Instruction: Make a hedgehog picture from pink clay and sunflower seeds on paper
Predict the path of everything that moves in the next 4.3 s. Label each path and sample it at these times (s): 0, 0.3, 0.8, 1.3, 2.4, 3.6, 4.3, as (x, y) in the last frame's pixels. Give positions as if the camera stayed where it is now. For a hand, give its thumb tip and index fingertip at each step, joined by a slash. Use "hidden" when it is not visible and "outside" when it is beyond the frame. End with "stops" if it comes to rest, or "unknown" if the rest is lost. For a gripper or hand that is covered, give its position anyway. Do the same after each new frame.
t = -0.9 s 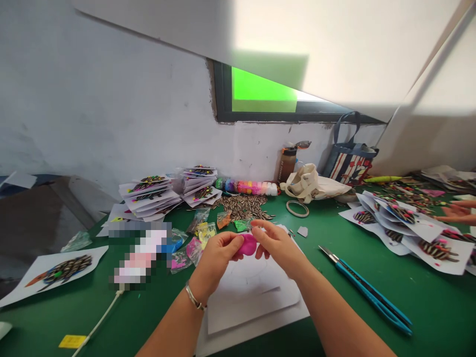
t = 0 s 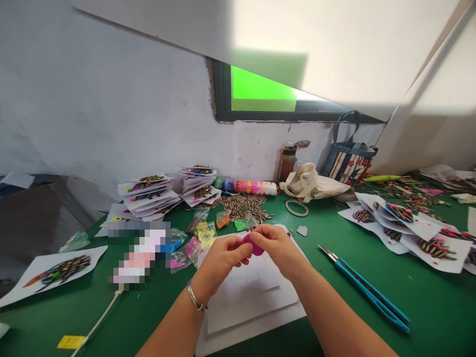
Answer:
pink clay piece: (253, 244) (251, 242) (246, 243) (246, 238) (248, 231) (246, 232) (248, 241)
left hand: (253, 245)/(256, 249) (249, 238)/(250, 245) (244, 235)/(243, 244) (245, 236)/(245, 239) (245, 236)/(240, 223) (242, 234)/(245, 231) (246, 235)/(242, 225)
right hand: (250, 234)/(251, 242) (252, 229)/(247, 235) (248, 235)/(247, 244) (253, 226)/(249, 234) (249, 240)/(249, 227) (251, 235)/(251, 224) (251, 234)/(250, 236)

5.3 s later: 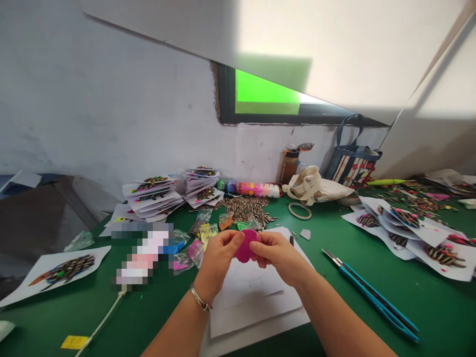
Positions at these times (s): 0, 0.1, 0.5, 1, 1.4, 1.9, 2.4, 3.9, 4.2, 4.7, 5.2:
pink clay piece: (246, 245) (248, 244) (250, 252) (252, 253) (253, 251) (254, 238) (253, 235) (243, 266) (244, 267) (245, 266) (251, 265)
left hand: (246, 232)/(249, 237) (247, 233)/(250, 234) (250, 236)/(252, 241) (250, 237)/(253, 244) (252, 239)/(254, 248) (254, 244)/(255, 244) (251, 241)/(251, 239) (232, 260)/(238, 251) (232, 264)/(238, 250) (237, 270)/(240, 250) (236, 271)/(239, 250)
right hand: (250, 240)/(253, 250) (250, 242)/(255, 251) (254, 235)/(252, 240) (254, 236)/(255, 243) (253, 235)/(252, 237) (260, 226)/(257, 225) (257, 239)/(258, 220) (246, 263)/(244, 267) (248, 263)/(247, 268) (251, 261)/(256, 272) (262, 257)/(265, 266)

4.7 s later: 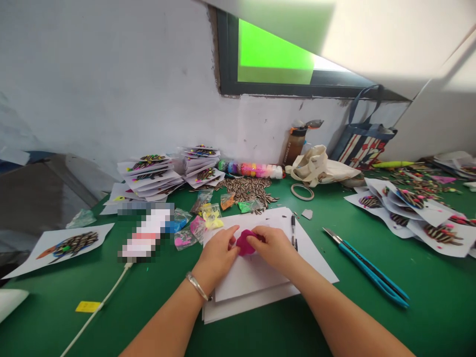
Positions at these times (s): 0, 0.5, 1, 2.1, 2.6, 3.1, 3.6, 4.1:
right hand: (252, 238)/(257, 248) (262, 235)/(265, 243) (268, 236)/(270, 242) (282, 241)/(268, 239) (281, 246)/(265, 239) (280, 250)/(265, 251) (287, 257)/(267, 248) (271, 262)/(263, 250)

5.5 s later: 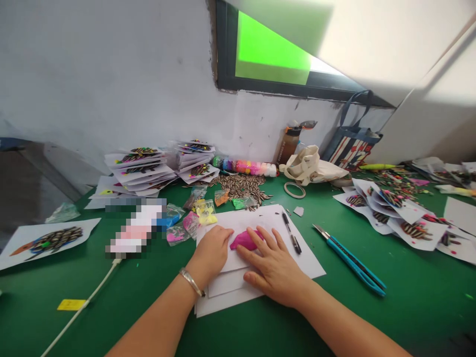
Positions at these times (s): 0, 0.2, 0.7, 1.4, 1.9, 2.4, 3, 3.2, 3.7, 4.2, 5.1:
right hand: (245, 276)/(237, 247) (241, 274)/(233, 247) (237, 269)/(231, 246) (237, 260)/(234, 237) (240, 253)/(239, 235) (250, 243)/(248, 226) (255, 237)/(251, 223) (277, 221)/(265, 213) (286, 254)/(258, 240) (281, 250)/(258, 244) (235, 256)/(233, 243)

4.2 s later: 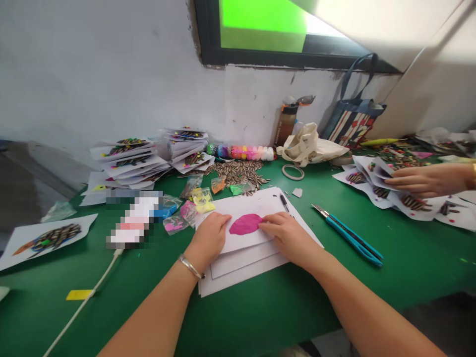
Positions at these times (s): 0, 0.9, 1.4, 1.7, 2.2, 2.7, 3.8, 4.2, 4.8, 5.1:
right hand: (279, 232)/(256, 227) (233, 240)/(231, 228) (232, 241)/(232, 231) (231, 245)/(229, 233) (230, 247)/(229, 234) (235, 237)/(233, 222) (251, 225)/(248, 207) (257, 230)/(253, 215) (264, 227)/(257, 218) (268, 227)/(257, 222)

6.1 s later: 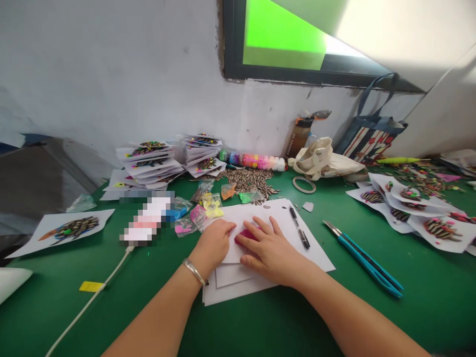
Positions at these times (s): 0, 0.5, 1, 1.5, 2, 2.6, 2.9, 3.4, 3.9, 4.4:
right hand: (242, 258)/(237, 238) (245, 267)/(237, 234) (243, 270)/(238, 234) (247, 267)/(245, 228) (256, 262)/(255, 224) (256, 259)/(256, 225) (261, 241)/(258, 216) (254, 288)/(225, 247) unknown

